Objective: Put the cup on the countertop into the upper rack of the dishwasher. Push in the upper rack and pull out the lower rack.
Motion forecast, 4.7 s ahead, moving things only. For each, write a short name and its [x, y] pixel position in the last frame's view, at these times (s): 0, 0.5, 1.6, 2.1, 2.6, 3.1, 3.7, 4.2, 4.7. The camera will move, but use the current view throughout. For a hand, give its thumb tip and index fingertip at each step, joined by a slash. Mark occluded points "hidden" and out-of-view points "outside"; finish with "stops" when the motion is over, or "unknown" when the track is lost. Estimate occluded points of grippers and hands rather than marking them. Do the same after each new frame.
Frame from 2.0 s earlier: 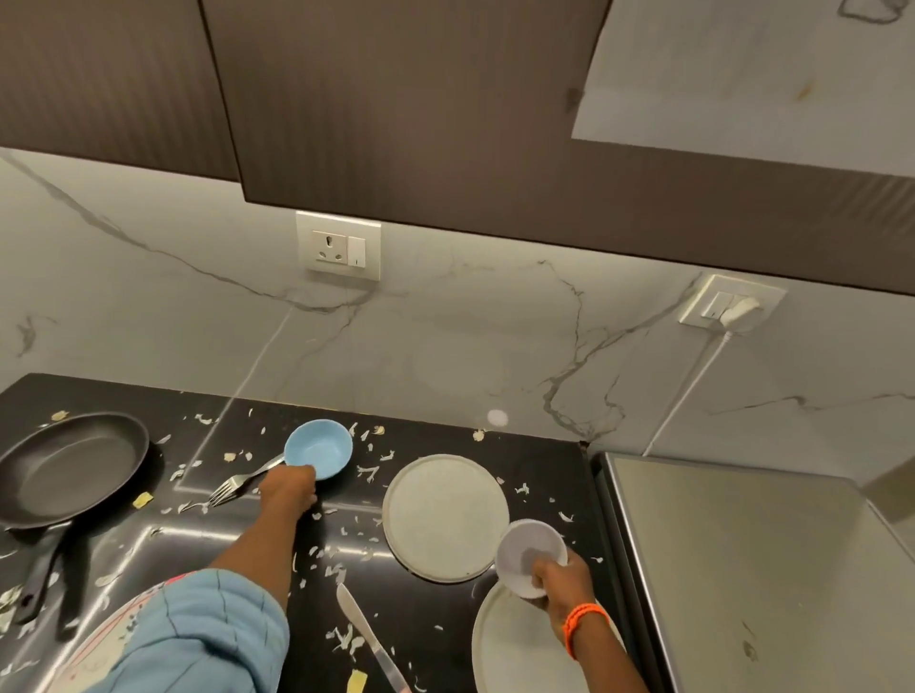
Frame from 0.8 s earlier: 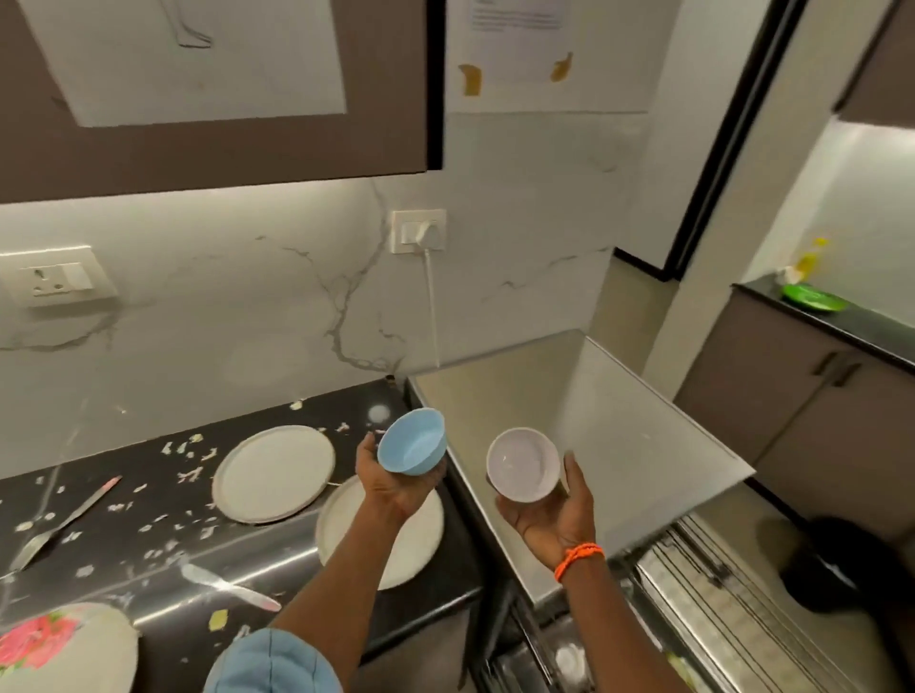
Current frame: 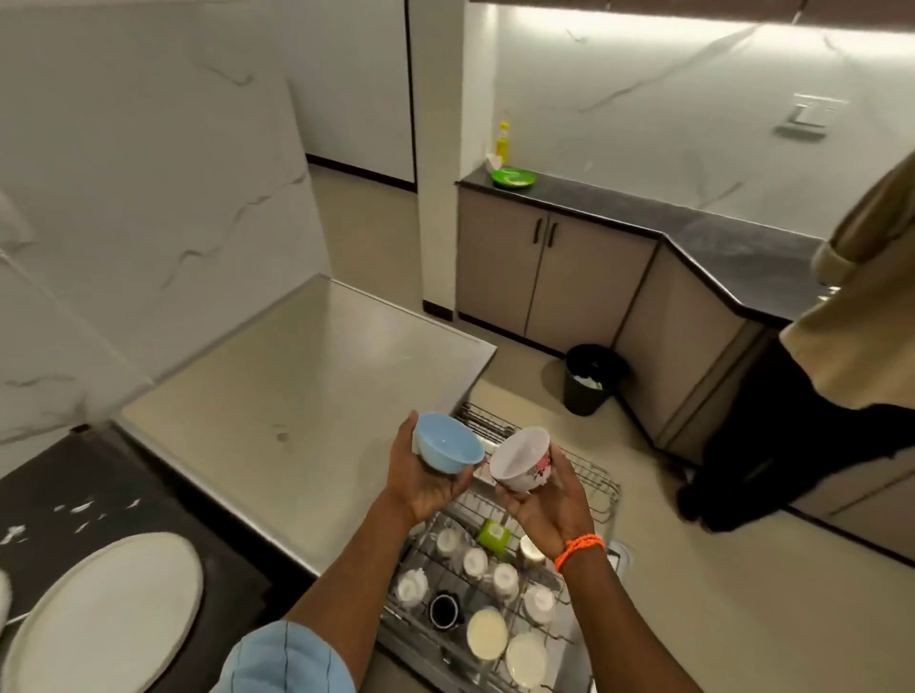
light blue bowl: [448, 442] [498, 469] [509, 484] [511, 477] [507, 483] stops
white floral bowl: [522, 459] [574, 501] [548, 512] stops
upper dishwasher rack: [497, 557] [497, 557] [497, 557] [497, 557] [497, 557] [497, 557] [497, 557] [486, 533] [486, 530]
left hand: [421, 414]/[462, 437] [518, 435]/[490, 450] [527, 489]/[504, 459] [532, 483]/[508, 454] [538, 497]/[510, 480] [568, 575]/[527, 576] [594, 638]/[564, 667] [581, 598]/[596, 611] [587, 605]/[592, 611]
right hand: [544, 448]/[523, 450] [573, 466]/[583, 479] [540, 503]/[560, 484] [551, 500]/[570, 476] [561, 498]/[572, 473] [589, 555]/[590, 527] [614, 594]/[610, 578] [609, 576]/[615, 574] [593, 583]/[604, 594]

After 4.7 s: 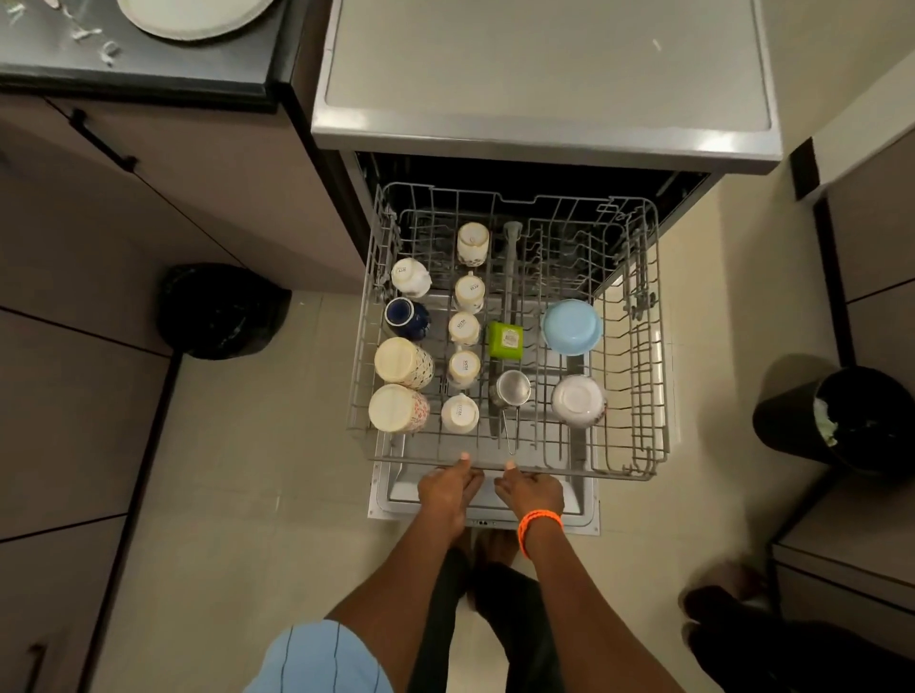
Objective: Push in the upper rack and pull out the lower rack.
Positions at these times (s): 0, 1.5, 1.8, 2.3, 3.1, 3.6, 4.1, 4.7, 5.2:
upper dishwasher rack: [508, 332] [511, 227] [516, 213] [517, 199] stops
lower dishwasher rack: hidden hidden hidden [502, 260] [502, 250] [502, 253] [502, 261] [500, 311] [500, 357]
left hand: [473, 460]/[471, 470] [481, 301]/[474, 300] [486, 277]/[479, 277] [484, 218]/[480, 217] [482, 281]/[478, 272] [479, 313]/[484, 276] [478, 304]/[484, 266] [473, 395]/[475, 353] [470, 453]/[471, 413]
right hand: [504, 466]/[501, 483] [518, 304]/[517, 313] [523, 279]/[520, 289] [524, 217]/[526, 234] [505, 276]/[522, 252] [500, 318]/[515, 279] [497, 305]/[509, 265] [489, 390]/[506, 351] [492, 454]/[504, 412]

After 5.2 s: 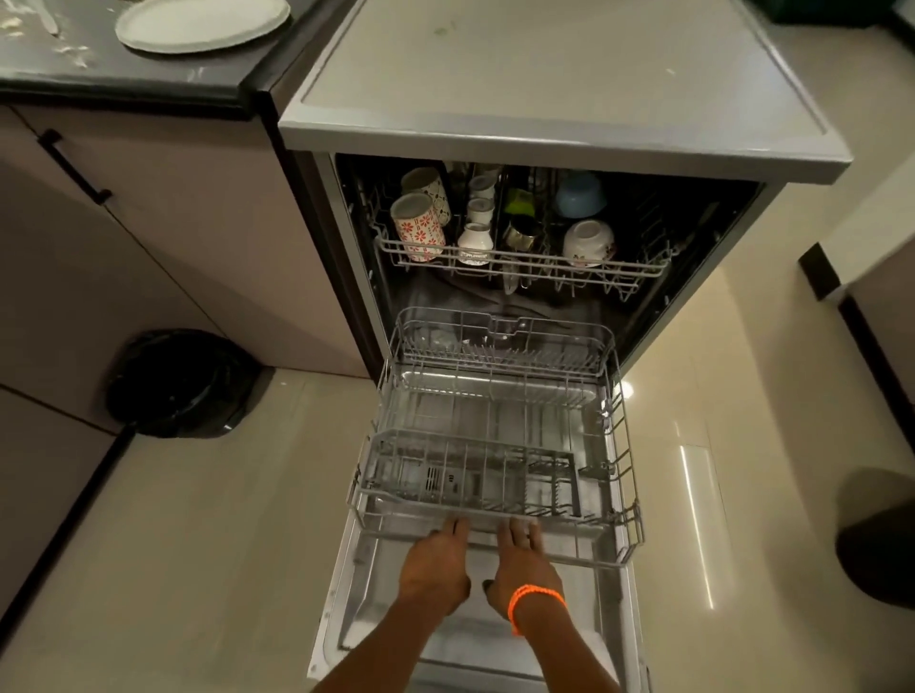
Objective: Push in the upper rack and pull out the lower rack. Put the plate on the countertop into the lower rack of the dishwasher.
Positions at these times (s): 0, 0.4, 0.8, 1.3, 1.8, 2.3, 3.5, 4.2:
lower dishwasher rack: [500, 429] [501, 462] [502, 471] stops
left hand: [457, 574]/[463, 512] [462, 609]/[460, 546] [452, 616]/[453, 549] [436, 495]/[427, 446] outside unknown
right hand: [489, 577]/[506, 514] [487, 620]/[505, 546] [481, 608]/[507, 544] [483, 492]/[504, 432] [159, 45]/outside unknown

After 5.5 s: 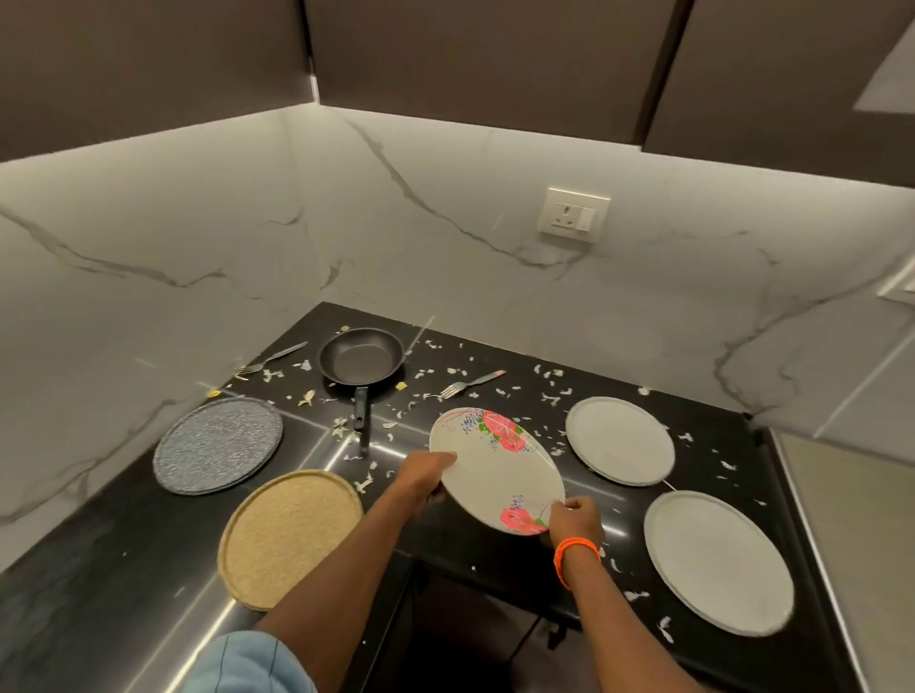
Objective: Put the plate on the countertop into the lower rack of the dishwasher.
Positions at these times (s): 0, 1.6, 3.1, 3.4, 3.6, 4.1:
white plate with pink flowers: [496, 470] outside outside outside outside outside
left hand: [450, 461]/[448, 468] outside unknown
right hand: [561, 511]/[563, 508] outside outside outside outside outside

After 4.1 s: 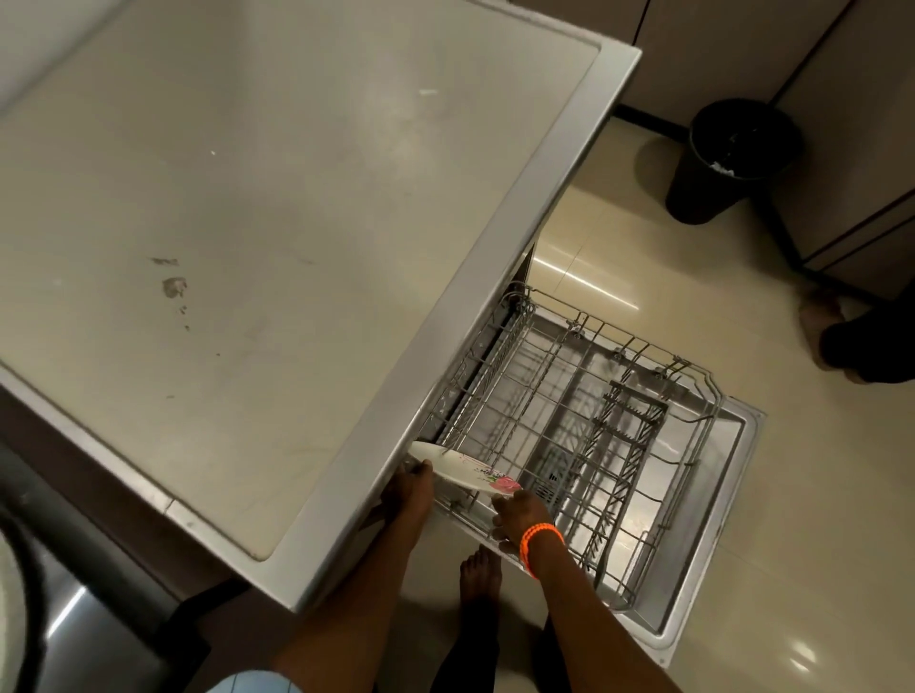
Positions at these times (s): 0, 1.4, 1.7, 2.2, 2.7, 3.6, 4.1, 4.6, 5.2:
large white plate: outside outside outside outside outside [426, 453] [622, 534] [520, 507] [468, 461]
left hand: [431, 466]/[408, 467] outside outside outside outside [87, 414]/[218, 450] [589, 559]/[567, 521] [479, 492]/[464, 477] [442, 448]/[433, 452]
right hand: [495, 503]/[496, 504] outside outside outside/[3, 650] outside [578, 455]/[577, 484] [712, 563]/[704, 571] [580, 542]/[579, 551] [493, 483]/[497, 493]

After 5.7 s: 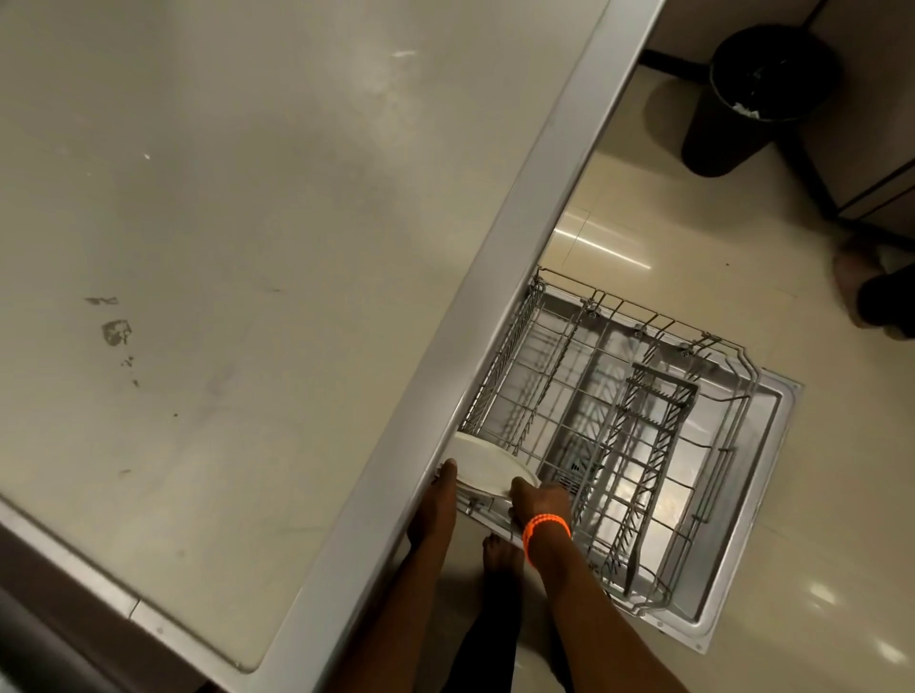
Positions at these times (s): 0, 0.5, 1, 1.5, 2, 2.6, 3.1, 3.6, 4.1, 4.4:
large white plate: [489, 466] [485, 456] [485, 456] [488, 464] [480, 483] [480, 483] hidden hidden hidden hidden
left hand: [452, 464]/[436, 458] [462, 470]/[441, 450] [466, 475]/[437, 455] [491, 522]/[460, 489] outside/[433, 687] outside outside outside outside outside
right hand: [514, 487]/[521, 495] [509, 477]/[528, 480] [509, 480]/[526, 483] [526, 493]/[535, 500] [505, 648]/[524, 640] outside outside outside outside outside

